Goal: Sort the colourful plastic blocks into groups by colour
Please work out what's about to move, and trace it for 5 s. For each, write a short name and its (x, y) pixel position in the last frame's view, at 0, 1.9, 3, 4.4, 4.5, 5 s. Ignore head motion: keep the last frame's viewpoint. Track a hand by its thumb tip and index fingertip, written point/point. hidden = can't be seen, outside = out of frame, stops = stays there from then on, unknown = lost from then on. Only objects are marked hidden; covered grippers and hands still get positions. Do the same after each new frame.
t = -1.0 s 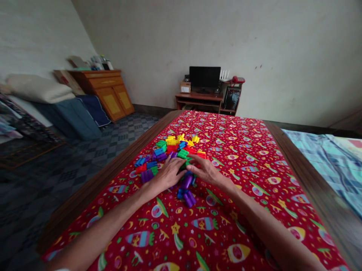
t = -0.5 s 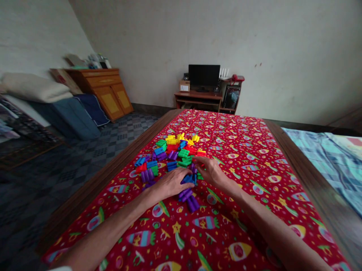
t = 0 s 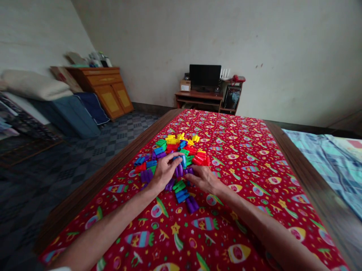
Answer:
pile of colourful plastic blocks: (176, 166) (174, 174) (183, 172) (179, 173) (179, 174) (185, 172)
left hand: (181, 156)/(182, 154) (181, 133)/(180, 138) (182, 160)/(185, 154) (168, 134)/(171, 132) (173, 132)/(176, 133) (169, 150)/(176, 143)
right hand: (185, 178)/(192, 182) (207, 155)/(204, 154) (196, 172)/(191, 165) unknown

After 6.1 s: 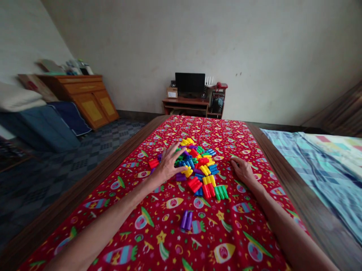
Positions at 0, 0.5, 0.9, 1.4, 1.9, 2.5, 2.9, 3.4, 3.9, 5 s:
pile of colourful plastic blocks: (196, 169) (197, 168) (198, 169) (201, 177) (200, 172) (198, 165) (198, 161) (198, 160) (196, 160) (198, 163)
left hand: (187, 166)/(185, 150) (178, 158)/(183, 154) (182, 133)/(187, 133) (213, 154)/(216, 154) (208, 235)/(221, 227) (234, 227)/(244, 216) (207, 178)/(212, 177) (198, 172)/(207, 171) (200, 167)/(201, 159) (191, 165)/(194, 159)
right hand: (232, 161)/(228, 161) (231, 162)/(227, 163) (231, 161)/(227, 162) (231, 161)/(227, 161) (231, 161)/(227, 160) (232, 160)/(227, 161) (229, 155)/(225, 154) (220, 160)/(219, 157) (206, 168)/(201, 165) (209, 168)/(200, 165)

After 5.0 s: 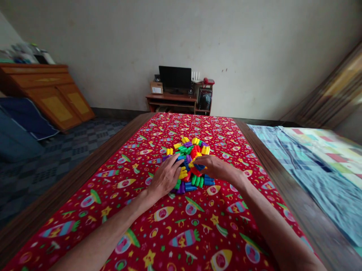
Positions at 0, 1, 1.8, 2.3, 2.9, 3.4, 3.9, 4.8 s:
blue plastic block: (199, 167) (222, 145) (220, 139) stops
blue plastic block: (209, 181) (209, 181) (209, 181) (209, 181) (223, 144) (227, 146) (229, 148) (223, 139)
right hand: (201, 170)/(191, 167) (226, 148)/(224, 147) (223, 142)/(221, 138) (210, 162)/(210, 165) (222, 149)/(221, 145) (232, 150)/(227, 150) (230, 151)/(223, 147) (222, 142)/(222, 137)

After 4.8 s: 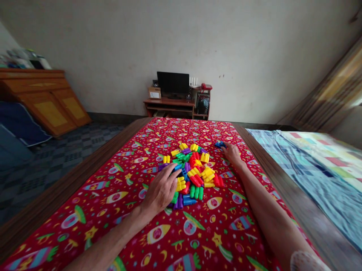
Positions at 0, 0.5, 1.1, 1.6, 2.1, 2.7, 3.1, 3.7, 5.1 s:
blue plastic block: hidden hidden hidden hidden hidden (179, 162) (177, 169) (178, 167) (181, 162)
left hand: (175, 179)/(181, 170) (175, 178)/(181, 170) (175, 179)/(182, 171) (175, 179)/(182, 171) (174, 176)/(177, 162) (169, 169)/(176, 170) (176, 172)/(175, 171) (176, 172)/(179, 177) (177, 165)/(172, 162)
right hand: (222, 147)/(221, 143) (219, 147)/(216, 143) (222, 148)/(218, 142) (223, 149)/(218, 142) (211, 146)/(206, 140) (184, 164)/(181, 160) (181, 175)/(171, 170) (193, 168)/(182, 163) (184, 166)/(179, 157)

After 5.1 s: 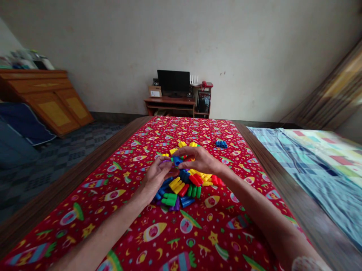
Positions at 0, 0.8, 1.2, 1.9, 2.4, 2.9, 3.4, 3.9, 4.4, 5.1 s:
blue plastic block: (177, 161) (229, 144) stops
blue plastic block: (184, 175) (184, 175) (184, 175) (184, 175) (180, 166) (177, 167) (193, 148) (238, 142) (234, 146) (233, 145)
blue plastic block: hidden (165, 184) (165, 184) (166, 184) (162, 172) (162, 172) (162, 173) (164, 173) (166, 171) (172, 168)
left hand: (173, 164)/(169, 161) (169, 170)/(170, 167) (170, 170)/(171, 170) (170, 188)/(174, 180) (168, 172)/(167, 169) (172, 169)/(172, 173) (174, 172)/(176, 166) (168, 177)/(171, 159) (170, 177)/(171, 158) (176, 174)/(171, 163)
right hand: (181, 164)/(176, 155) (230, 147)/(226, 142) (228, 147)/(226, 142) (193, 158)/(192, 160) (180, 171)/(178, 168) (175, 172)/(167, 166) (201, 151)/(187, 144) (240, 146)/(236, 144) (238, 145)/(232, 140) (175, 175)/(168, 168)

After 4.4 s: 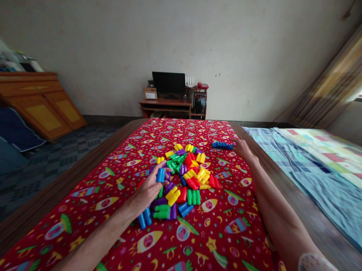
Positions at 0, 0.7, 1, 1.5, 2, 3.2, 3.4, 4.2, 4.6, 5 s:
blue plastic block: (161, 175) (167, 173) (202, 137) (233, 145) hidden (234, 148) (234, 148) (234, 148) (234, 148) hidden
yellow plastic block: (173, 196) (173, 196) (173, 196) (173, 196) (171, 197) (181, 157) (214, 152) (216, 155) stops
yellow plastic block: (201, 157) (201, 157) (201, 157) (201, 157) (201, 157) (201, 157) (201, 157) (201, 157) (200, 159) (223, 150)
green plastic block: (161, 212) (161, 212) (161, 212) (161, 212) (161, 212) (161, 212) (157, 217) (158, 235) stops
left hand: (165, 182)/(167, 162) (171, 179)/(166, 167) (166, 175)/(166, 169) (166, 178)/(168, 175) (175, 199)/(180, 189) (166, 174)/(167, 164) (168, 183)/(177, 182) stops
right hand: (235, 146)/(228, 141) (171, 180)/(163, 172) (206, 144)/(198, 134) (236, 147)/(229, 142) unknown

